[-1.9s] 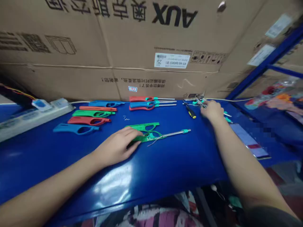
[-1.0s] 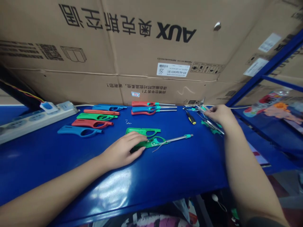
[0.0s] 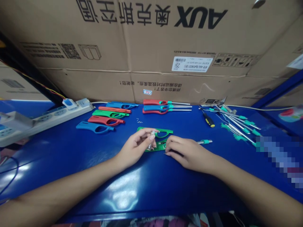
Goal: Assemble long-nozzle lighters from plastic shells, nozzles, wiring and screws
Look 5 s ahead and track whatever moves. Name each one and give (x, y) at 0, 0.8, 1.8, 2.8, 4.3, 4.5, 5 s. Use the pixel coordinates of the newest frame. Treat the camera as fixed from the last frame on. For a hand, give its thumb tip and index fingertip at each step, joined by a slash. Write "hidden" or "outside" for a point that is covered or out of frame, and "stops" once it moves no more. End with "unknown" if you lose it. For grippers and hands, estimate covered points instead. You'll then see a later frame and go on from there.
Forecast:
green lighter body with metal nozzle: (160, 146) (162, 146) (163, 146) (164, 146) (163, 146) (163, 146) (166, 146)
small clear lighter gas tank: (151, 140) (157, 143) (159, 146) (159, 145) (159, 146) (159, 147) (161, 148)
left hand: (156, 136)/(158, 133) (158, 142)/(161, 143) (159, 145)/(161, 149) (159, 146)/(162, 145) stops
right hand: (168, 153)/(166, 155) (166, 149)/(162, 150) (167, 145)/(164, 147) (167, 146)/(166, 147) (165, 146)/(165, 149) (164, 146)/(165, 149) (168, 140)/(169, 142)

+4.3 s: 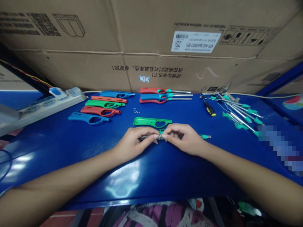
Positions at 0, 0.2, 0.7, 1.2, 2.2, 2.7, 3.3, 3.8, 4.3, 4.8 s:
left hand: (158, 136)/(161, 137) (158, 137)/(161, 137) (158, 138)/(161, 136) (157, 137)/(159, 137) (158, 138)/(161, 138) (158, 136)/(160, 136) (158, 137)/(160, 138) (159, 138)/(162, 137) (158, 137)/(161, 136) (151, 135)/(155, 132)
right hand: (163, 136)/(163, 139) (162, 136)/(162, 139) (166, 130)/(167, 132) (166, 132)/(164, 131) (165, 133)/(166, 135) (165, 132)/(167, 136) (164, 135)/(167, 136) (164, 133)/(167, 136) (165, 131)/(163, 133) (168, 126)/(165, 127)

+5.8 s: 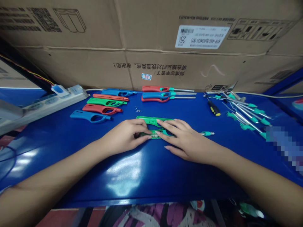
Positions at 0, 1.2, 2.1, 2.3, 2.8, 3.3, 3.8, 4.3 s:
green lighter body with metal nozzle: (156, 135) (164, 134) (165, 134) (165, 134) (162, 135) (162, 135) (160, 137) (159, 136)
green plastic shell half: (153, 121) (153, 121) (153, 121) (153, 121) (160, 119) (161, 128) (159, 133) (158, 132)
left hand: (151, 138)/(153, 137) (156, 144)/(167, 138) (153, 141)/(166, 138) (154, 140)/(164, 137) (148, 126)/(154, 122) (149, 136)/(154, 125) (148, 140)/(151, 131) (146, 138)/(150, 130)
right hand: (167, 147)/(157, 135) (171, 137)/(168, 136) (172, 136)/(169, 137) (173, 132)/(166, 131) (177, 125)/(176, 125) (173, 131)/(167, 120) (170, 140)/(168, 130) (169, 138)/(167, 129)

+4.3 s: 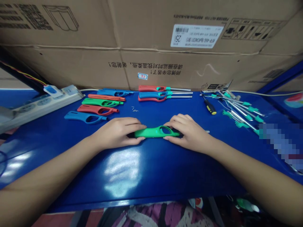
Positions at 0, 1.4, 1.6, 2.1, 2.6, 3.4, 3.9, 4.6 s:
green plastic shell half: (155, 132) (154, 131) (154, 131) (156, 127) (156, 129) (156, 138) (155, 138) (160, 132)
left hand: (143, 138)/(146, 130) (144, 137)/(147, 130) (144, 138)/(146, 131) (144, 132)/(147, 128) (146, 135)/(147, 132) (153, 144)/(152, 139) (156, 145)/(151, 141) (152, 138)/(154, 132)
right hand: (165, 138)/(164, 129) (165, 134)/(164, 126) (166, 135)/(163, 125) (167, 134)/(164, 127) (169, 132)/(168, 130) (161, 145)/(160, 138) (161, 143)/(162, 141) (167, 137)/(169, 131)

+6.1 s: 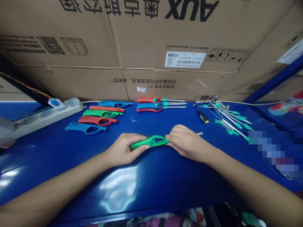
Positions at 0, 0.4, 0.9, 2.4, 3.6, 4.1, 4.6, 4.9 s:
green lighter body with metal nozzle: (151, 143) (155, 140) (156, 139) (153, 144) (162, 150) stops
green plastic shell half: (151, 141) (155, 138) (156, 137) (153, 142) (162, 148) stops
black and yellow screwdriver: (203, 116) (203, 116) (203, 116) (143, 109) (176, 119) (174, 121) (174, 122) (169, 130)
tiny metal screw: hidden hidden hidden hidden (151, 136) (147, 145) (147, 147) (148, 153)
left hand: (149, 148)/(151, 144) (150, 145)/(151, 135) (150, 144)/(152, 136) (146, 150)/(150, 139) (154, 149)/(154, 132) (151, 148)/(153, 149) (152, 149)/(153, 152) (154, 155)/(156, 158)
right hand: (167, 143)/(166, 142) (170, 140)/(170, 137) (169, 138)/(170, 138) (140, 108)/(144, 106) (181, 103)/(180, 111) (179, 107)/(177, 113) (180, 108)/(178, 114) (170, 130)/(172, 109)

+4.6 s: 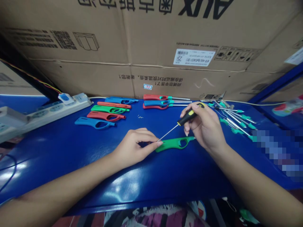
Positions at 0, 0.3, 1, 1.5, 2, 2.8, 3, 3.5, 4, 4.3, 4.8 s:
black and yellow screwdriver: (187, 118) (186, 124) (187, 124) (180, 130) (173, 130) (164, 136) (170, 135) (169, 134) (174, 139) (170, 133) (175, 139)
tiny metal screw: (158, 141) (160, 147) (160, 144) (159, 147) (159, 147) (160, 150) (161, 150) stops
left hand: (162, 144)/(163, 147) (163, 150)/(165, 152) (164, 157)/(168, 141) (161, 154)/(167, 143) (164, 156)/(166, 144) (164, 157)/(167, 144) (165, 157)/(168, 144) (162, 155)/(170, 146) (162, 155)/(169, 144) (163, 155)/(171, 146) (162, 155)/(169, 147)
right hand: (192, 104)/(190, 111) (185, 125)/(187, 105) (174, 128)/(187, 105) (169, 134)/(177, 113) (169, 138)/(168, 109) (166, 127)/(152, 115) (161, 133)/(158, 119) (170, 126)/(155, 109) (166, 134)/(159, 122) (168, 128)/(155, 113) (163, 135)/(156, 120)

